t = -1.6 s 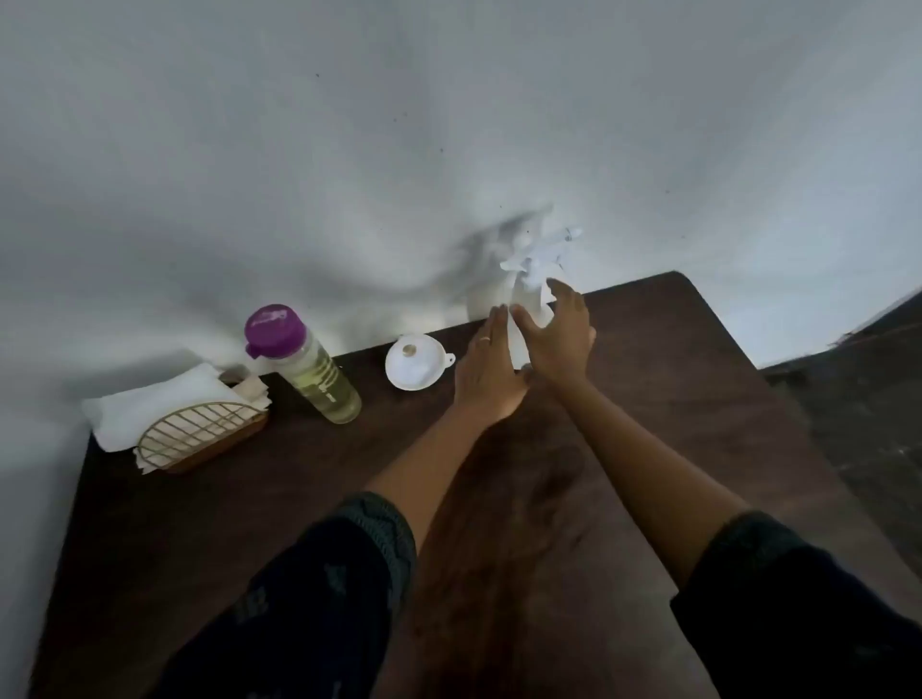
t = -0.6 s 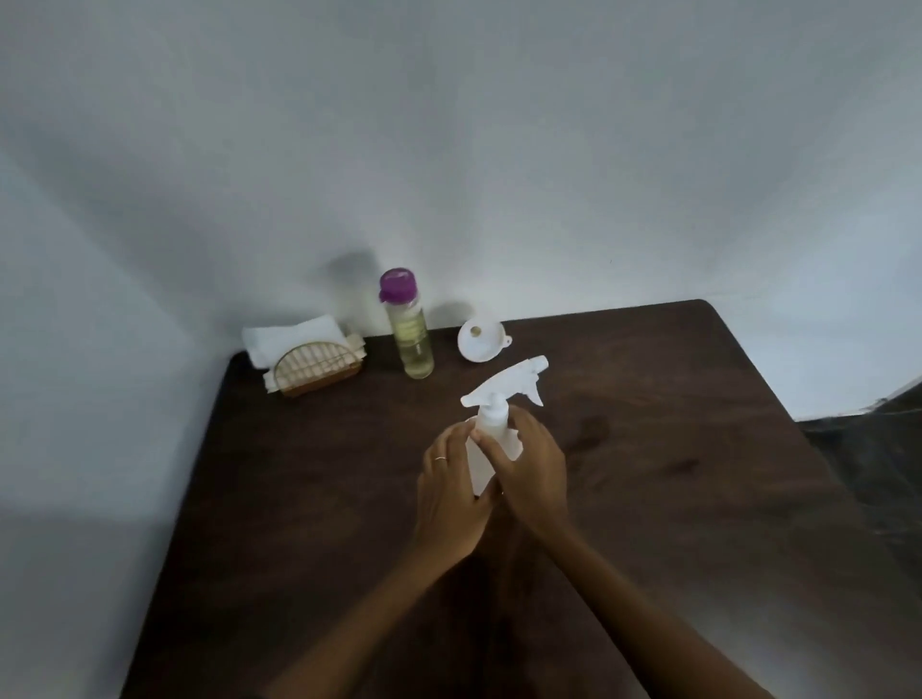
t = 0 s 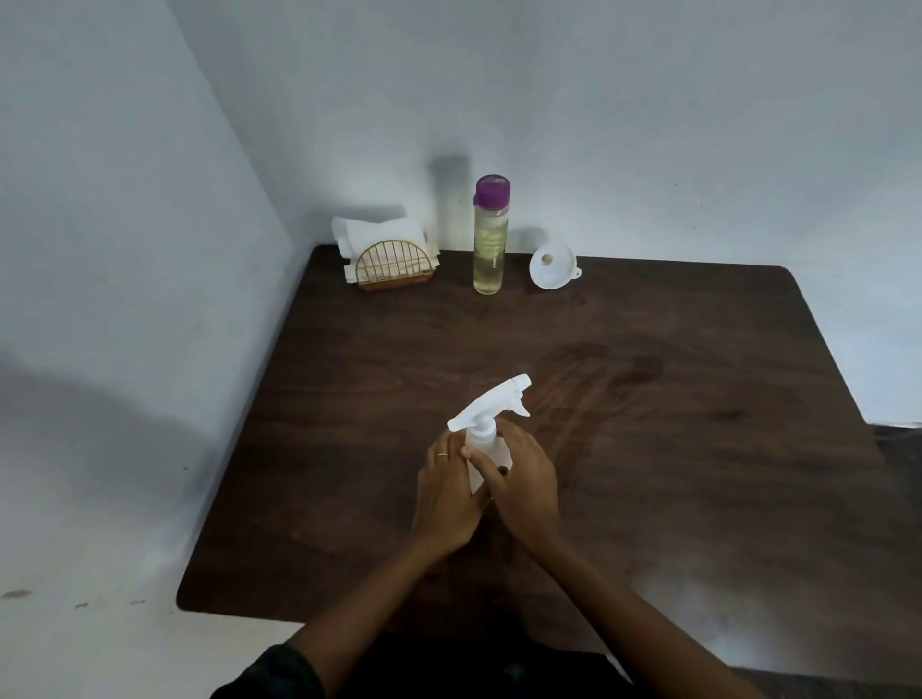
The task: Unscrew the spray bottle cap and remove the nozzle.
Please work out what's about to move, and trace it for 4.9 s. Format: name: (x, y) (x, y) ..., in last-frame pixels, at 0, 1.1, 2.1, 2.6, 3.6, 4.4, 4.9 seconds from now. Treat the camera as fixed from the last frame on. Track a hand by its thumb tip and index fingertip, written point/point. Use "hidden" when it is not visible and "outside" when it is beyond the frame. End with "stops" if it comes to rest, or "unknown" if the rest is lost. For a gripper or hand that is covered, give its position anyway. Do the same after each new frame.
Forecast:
white spray nozzle with tube: (491, 405) (491, 411) (493, 412) (494, 412) (491, 411) (496, 381) (545, 285)
right hand: (469, 447)/(482, 429) (476, 446)/(478, 429) (471, 446)/(492, 426) (471, 446)/(488, 427) (465, 447)/(498, 410) (477, 422)/(488, 396) (502, 338)/(537, 298)

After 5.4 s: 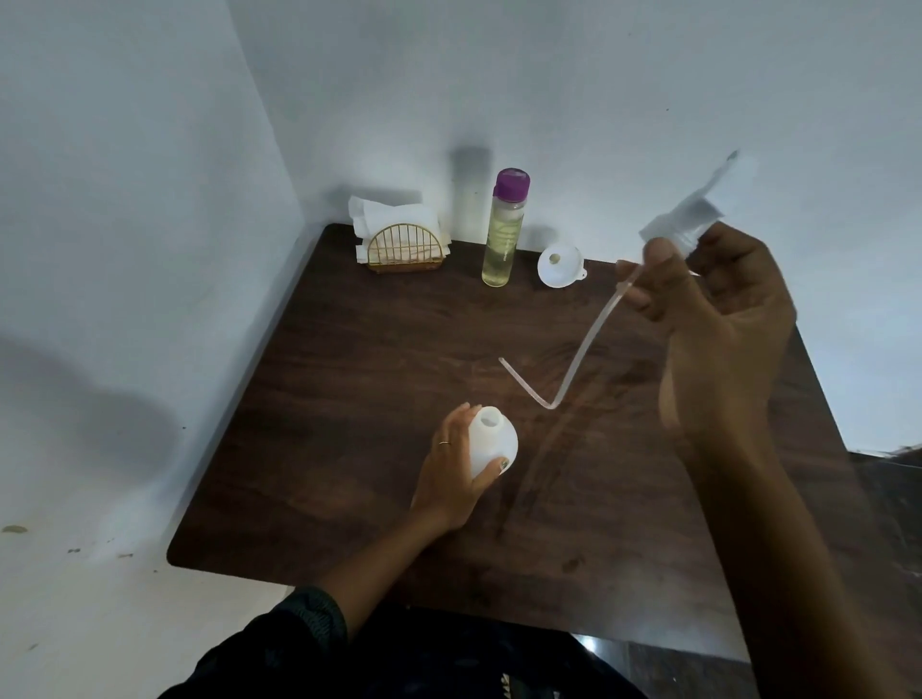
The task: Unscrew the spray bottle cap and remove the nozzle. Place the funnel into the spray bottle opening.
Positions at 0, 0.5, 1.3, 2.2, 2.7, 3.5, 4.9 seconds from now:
white spray nozzle with tube: (689, 216) (633, 368) (546, 417) stops
white funnel: (560, 265) (560, 265) (560, 265) (560, 265) (560, 265) (558, 277) (509, 375)
left hand: (504, 455)/(472, 403) (503, 455)/(474, 403) (505, 456)/(473, 400) (449, 358)/(454, 359) (561, 297)/(529, 268) (556, 304)/(528, 267) (496, 415)/(484, 399)
right hand: (656, 238)/(677, 226) (652, 385)/(619, 381) (545, 437)/(541, 431) (604, 394)/(603, 392) (584, 292)/(603, 286) (574, 289)/(584, 260) (543, 355)/(527, 331)

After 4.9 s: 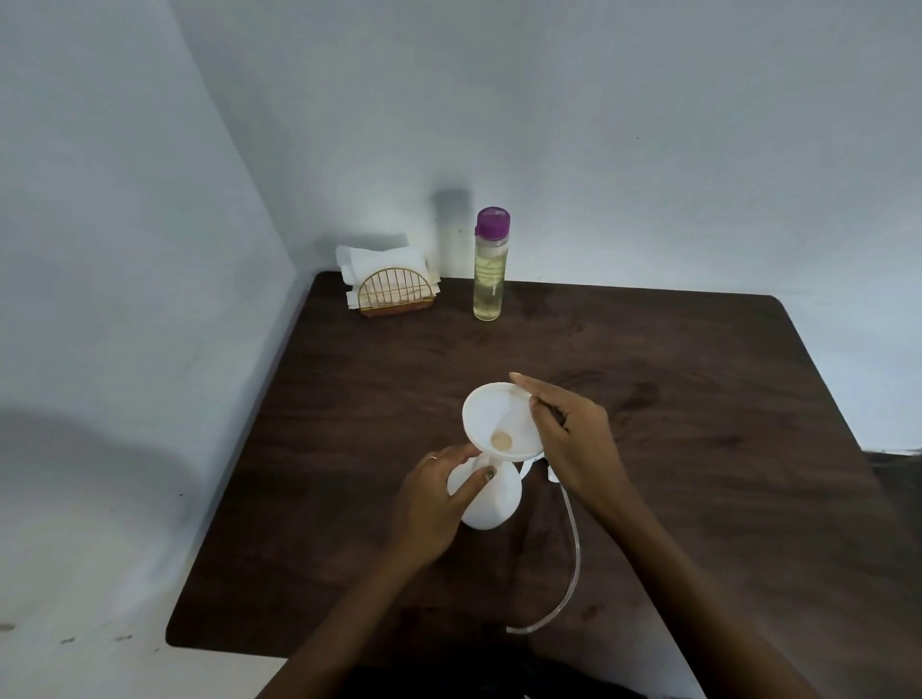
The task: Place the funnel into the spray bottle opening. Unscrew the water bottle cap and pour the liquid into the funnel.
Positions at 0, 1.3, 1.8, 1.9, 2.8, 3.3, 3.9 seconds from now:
white funnel: (503, 422) (488, 447) stops
clear water bottle: (490, 277) (490, 277) (490, 277) (490, 277) (490, 269) (488, 273) (499, 232)
purple bottle cap: (493, 222) (493, 222) (493, 222) (493, 222) (493, 223) (491, 217) (509, 102)
left hand: (494, 463)/(481, 445) (490, 481)/(469, 445) (448, 489)/(451, 440) (433, 478)/(448, 433) (501, 298)/(483, 278) (499, 304)/(485, 284) (525, 271)/(497, 248)
right hand: (536, 398)/(517, 374) (510, 416)/(506, 391) (544, 383)/(527, 384) (549, 376)/(535, 374) (477, 283)/(497, 266) (473, 284)/(497, 266) (472, 245)/(512, 197)

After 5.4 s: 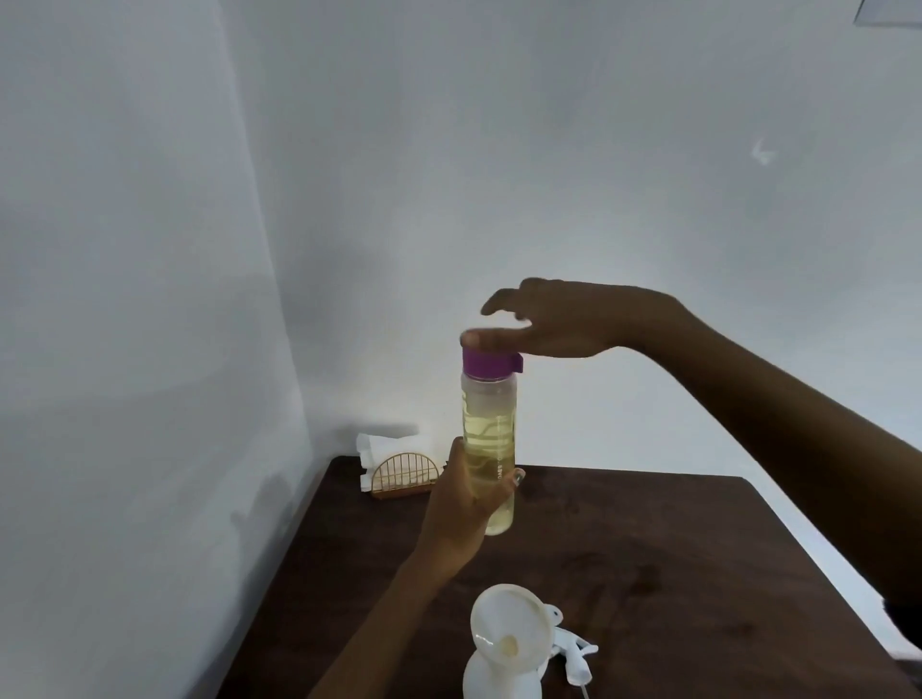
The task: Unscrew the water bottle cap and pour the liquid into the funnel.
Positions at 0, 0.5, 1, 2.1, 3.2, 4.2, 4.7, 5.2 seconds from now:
clear water bottle: (490, 444) (504, 444) (514, 445) (521, 451) (509, 450) (519, 452) (537, 442) (543, 455)
purple bottle cap: (491, 362) (512, 367) (519, 363) (536, 374) (592, 407) outside stops
left hand: (522, 472)/(497, 444) (533, 473)/(505, 443) (540, 473)/(511, 444) (547, 485)/(515, 455) (538, 496)/(509, 466) (538, 499)/(510, 475) (558, 489)/(533, 461) (560, 537)/(534, 476)
right hand: (468, 342)/(486, 326) (482, 374)/(497, 364) (495, 379)/(499, 370) (544, 410)/(514, 384) (595, 413)/(606, 395) (614, 663)/(650, 629) (502, 469)/(530, 423) (503, 476)/(512, 457)

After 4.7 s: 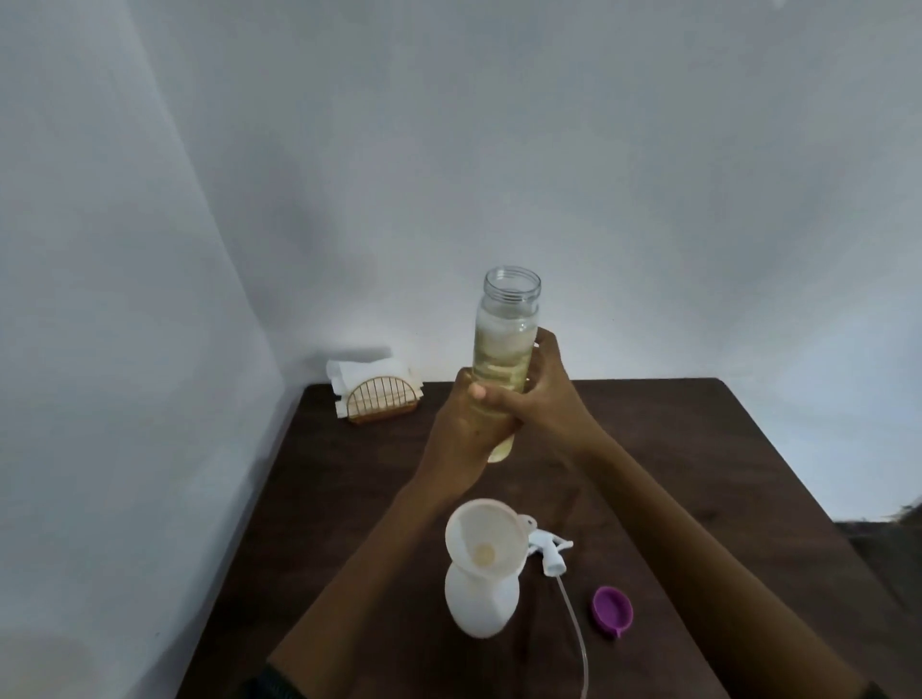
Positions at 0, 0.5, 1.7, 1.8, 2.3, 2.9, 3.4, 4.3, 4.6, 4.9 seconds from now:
clear water bottle: (504, 360) (511, 374) (559, 516) (556, 518) (561, 520) (569, 518) (573, 518) stops
left hand: (529, 407)/(504, 379) (532, 456)/(505, 396) (445, 516)/(454, 510) stops
right hand: (467, 392)/(499, 340) (469, 398)/(479, 377) (557, 554)/(565, 518) (554, 558)/(565, 522) (558, 554)/(566, 519) (557, 548)/(563, 504) (565, 547)/(563, 501) stops

